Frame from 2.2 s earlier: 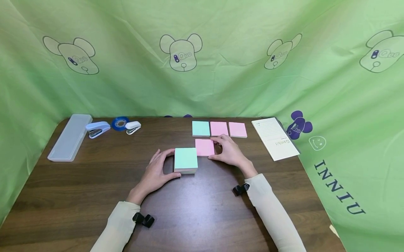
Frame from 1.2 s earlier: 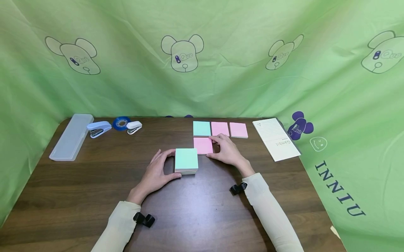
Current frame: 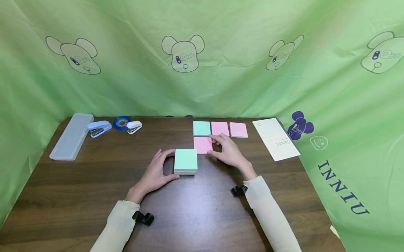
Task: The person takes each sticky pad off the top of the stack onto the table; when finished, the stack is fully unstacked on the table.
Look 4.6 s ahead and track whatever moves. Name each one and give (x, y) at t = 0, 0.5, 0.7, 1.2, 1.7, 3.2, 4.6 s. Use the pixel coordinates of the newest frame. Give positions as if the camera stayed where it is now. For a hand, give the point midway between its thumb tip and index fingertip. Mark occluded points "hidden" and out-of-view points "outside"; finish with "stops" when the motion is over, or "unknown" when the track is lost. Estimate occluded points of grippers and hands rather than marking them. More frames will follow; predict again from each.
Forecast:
mint blue sticky pad: (186, 160) (186, 160) (186, 160) (186, 160) (186, 159) (198, 158) (223, 147)
right hand: (211, 145) (206, 146) (200, 153) (193, 161) (192, 161) (204, 162) (230, 150)

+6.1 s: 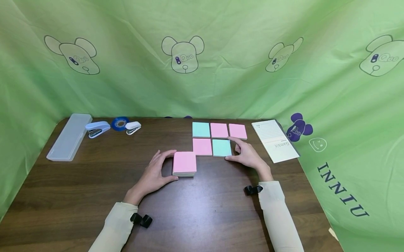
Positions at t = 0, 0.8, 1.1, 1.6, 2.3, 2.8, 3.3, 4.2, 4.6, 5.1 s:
light pink sticky pad: (184, 162) (184, 162) (184, 162) (185, 162) (190, 163) (193, 164) (209, 157) (234, 148) (242, 149) (243, 150)
right hand: (230, 148) (213, 152) (203, 158) (193, 164) (197, 166) (199, 166) (217, 159) (241, 151) (248, 151) (250, 151)

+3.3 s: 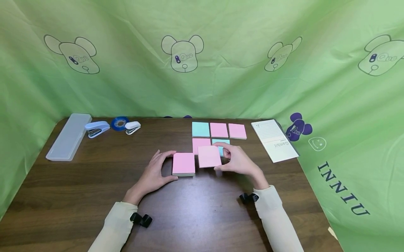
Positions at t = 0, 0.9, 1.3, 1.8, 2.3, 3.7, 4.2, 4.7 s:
light pink sticky pad: (209, 156) (234, 147) (241, 148) stops
right hand: (216, 159) (241, 150) (248, 150) (249, 151) (251, 151) (241, 147) (223, 151) (210, 156)

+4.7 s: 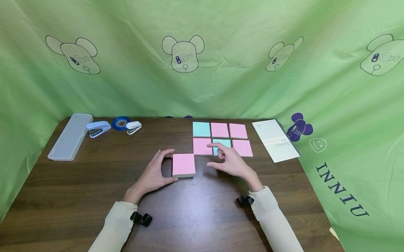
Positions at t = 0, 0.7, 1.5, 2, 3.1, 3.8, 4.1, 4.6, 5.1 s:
pink sticky pad: (184, 164) (184, 164) (187, 164) (189, 164) (197, 164) (207, 166) stops
right hand: (210, 157) (194, 163) (195, 166) (196, 166) (204, 166) (214, 168) stops

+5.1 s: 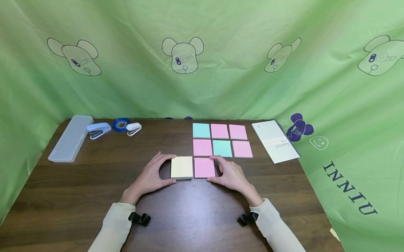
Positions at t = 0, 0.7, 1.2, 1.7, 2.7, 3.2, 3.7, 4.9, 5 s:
pale yellow sticky pad: (182, 167) (182, 167) (182, 167) (182, 167) (184, 166) (183, 166) (186, 165) (215, 166) (217, 167)
right hand: (211, 169) (211, 169) (202, 168) (192, 167) (192, 169) (192, 169) (194, 167) (221, 170) (224, 170)

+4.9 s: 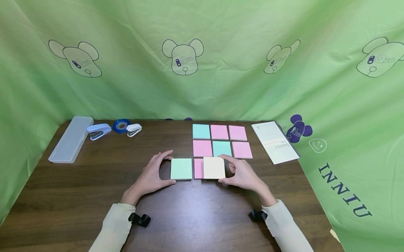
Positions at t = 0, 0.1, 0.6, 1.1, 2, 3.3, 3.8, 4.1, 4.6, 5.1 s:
pale yellow sticky pad: (214, 167) (216, 168) (226, 169) (226, 170) (225, 170) (229, 168) stops
right hand: (221, 171) (223, 171) (233, 171) (233, 172) (231, 173) (196, 169) (189, 170) (188, 170) (189, 170) (192, 166)

